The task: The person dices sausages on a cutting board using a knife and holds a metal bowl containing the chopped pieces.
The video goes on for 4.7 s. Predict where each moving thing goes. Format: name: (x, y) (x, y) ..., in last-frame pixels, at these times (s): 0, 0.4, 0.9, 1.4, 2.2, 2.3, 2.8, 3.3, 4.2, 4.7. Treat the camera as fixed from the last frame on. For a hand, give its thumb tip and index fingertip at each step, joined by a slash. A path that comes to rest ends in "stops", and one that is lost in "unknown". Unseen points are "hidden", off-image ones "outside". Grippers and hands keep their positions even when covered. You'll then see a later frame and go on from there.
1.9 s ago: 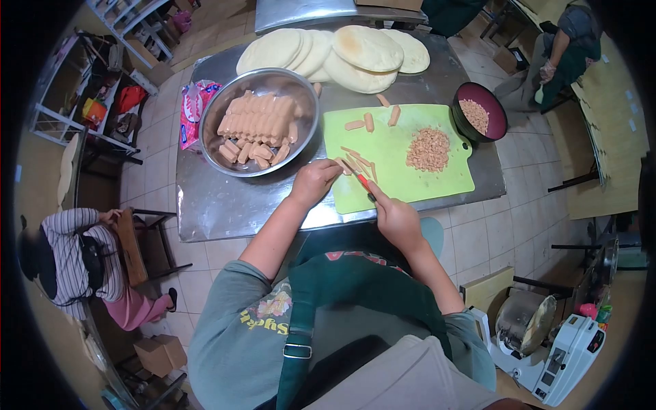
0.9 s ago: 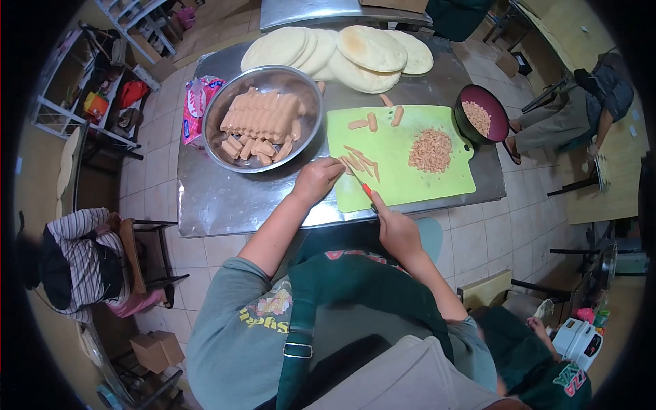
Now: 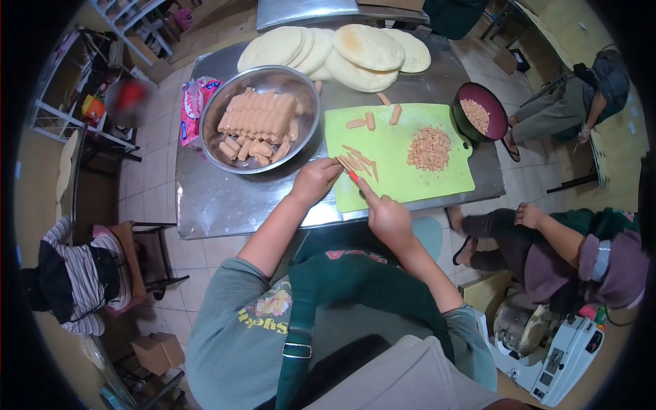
red-handled knife: (354, 176) (353, 175) (371, 191) (408, 170) (414, 152) stops
short sausage piece: (383, 98) (383, 98) (383, 98) (383, 98) (387, 97) (388, 97) (390, 96) (383, 104) (368, 105) (341, 141)
left hand: (340, 173)/(342, 167) (342, 173)/(340, 170) (342, 172)/(340, 170) (350, 166)/(349, 162) (397, 115)/(392, 100) (400, 114)/(390, 105) (393, 105)/(391, 97) (385, 111)/(386, 105) (375, 109)/(370, 99) (344, 144)/(343, 137)
right hand: (376, 206)/(361, 179) (375, 205)/(359, 178) (393, 215)/(381, 194) (410, 198)/(409, 175) (410, 179)/(422, 156) stops

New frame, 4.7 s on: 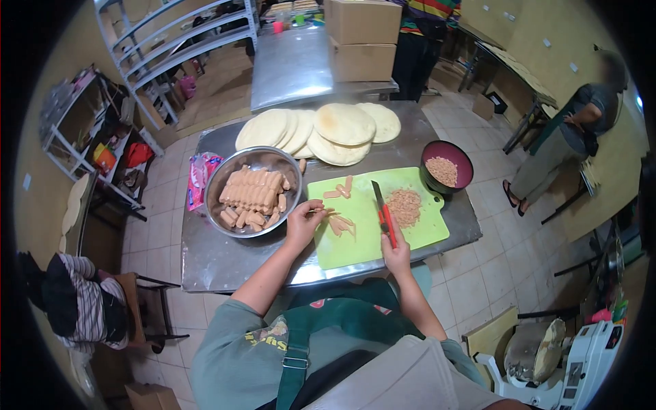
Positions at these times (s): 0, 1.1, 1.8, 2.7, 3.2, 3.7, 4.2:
red-handled knife: (384, 211) (348, 247) (335, 239) (343, 246) (331, 239) (354, 257) (333, 239)
short sausage piece: (321, 210) hidden (320, 233) stops
left hand: (323, 212)/(322, 206) (322, 244)/(322, 238) stops
right hand: (382, 237)/(391, 216) (359, 266)/(356, 247) (350, 259)/(345, 240) (359, 267)/(351, 247) (347, 261)/(338, 240) (374, 281)/(365, 258) (349, 259)/(339, 238)

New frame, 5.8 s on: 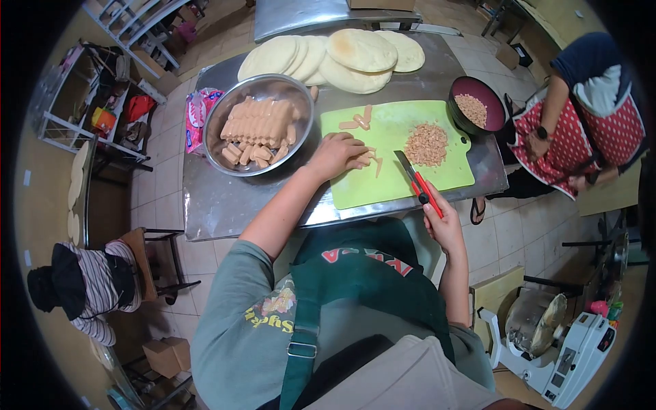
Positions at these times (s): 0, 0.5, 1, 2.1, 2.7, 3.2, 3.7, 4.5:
left hand: (360, 170)/(367, 150) (354, 154)/(354, 140) (344, 143)/(348, 136) (373, 183)/(368, 181) (365, 154)/(363, 149) (378, 154)/(374, 147) (376, 125)/(377, 128) (367, 162)/(372, 146)

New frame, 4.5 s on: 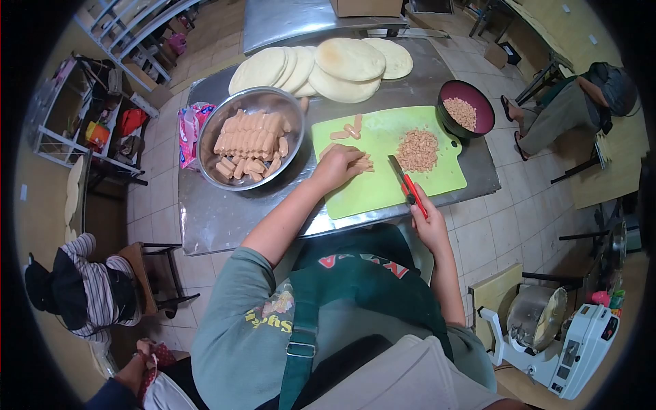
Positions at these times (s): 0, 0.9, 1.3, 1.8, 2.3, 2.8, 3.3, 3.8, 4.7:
red-handled knife: (407, 182) (403, 176) (398, 173) (404, 176) (397, 168) (391, 172) (396, 176) (395, 186) (398, 187)
bunch of sausage strips: (362, 164) (377, 159) stops
left hand: (359, 171)/(363, 155) (379, 166)/(378, 152) (378, 164)/(380, 151) (381, 164)/(381, 155) (381, 164)/(380, 153) (381, 162)/(379, 156) (378, 164)/(375, 156) stops
right hand: (413, 208)/(415, 186) (407, 202)/(411, 178) (404, 199)/(405, 175) (409, 202)/(412, 177) (403, 194)/(406, 169) (399, 203)/(398, 175) (404, 205)/(405, 178) (404, 219)/(400, 193) (406, 216)/(404, 191)

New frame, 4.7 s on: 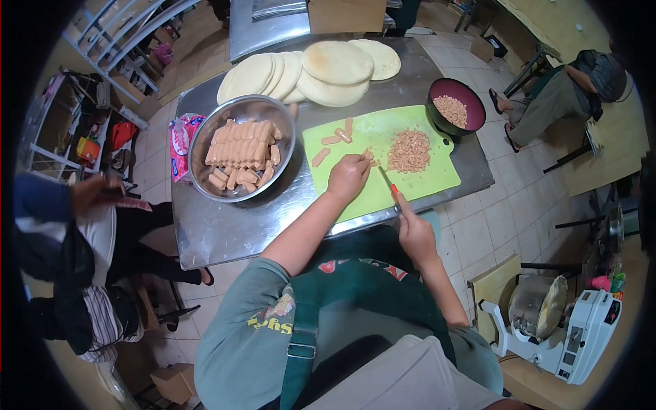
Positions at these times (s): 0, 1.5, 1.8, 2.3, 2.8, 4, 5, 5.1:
red-handled knife: (393, 189) (386, 188) (389, 180) (385, 183) (381, 174) (392, 197) stops
right hand: (402, 217)/(399, 192) (398, 220)/(392, 195) (401, 210)/(396, 182) (399, 214)/(392, 188) (393, 201)/(387, 175) (401, 226)/(397, 195) stops

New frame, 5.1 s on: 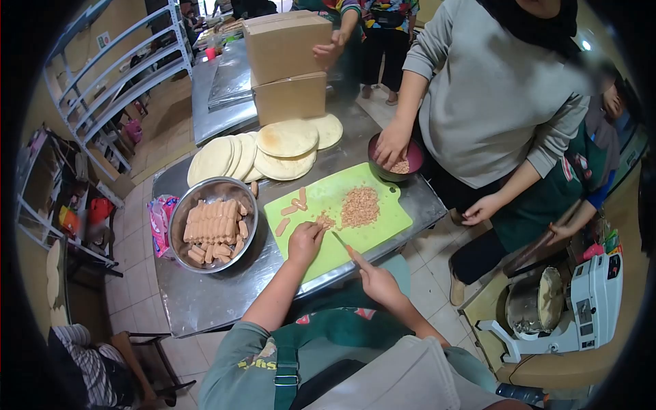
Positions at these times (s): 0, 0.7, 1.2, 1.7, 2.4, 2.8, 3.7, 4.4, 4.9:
red-handled knife: (348, 249) (348, 248) (353, 244) (335, 233) (345, 247) (334, 233) (328, 227) (330, 229) (343, 246)
right hand: (362, 273)/(354, 247) (361, 273)/(355, 247) (366, 262)/(358, 243) (348, 252)/(342, 233) (360, 270)/(351, 247) (345, 253)/(340, 233) (346, 249)/(333, 231) (343, 251)/(336, 233) (359, 268)/(350, 248)

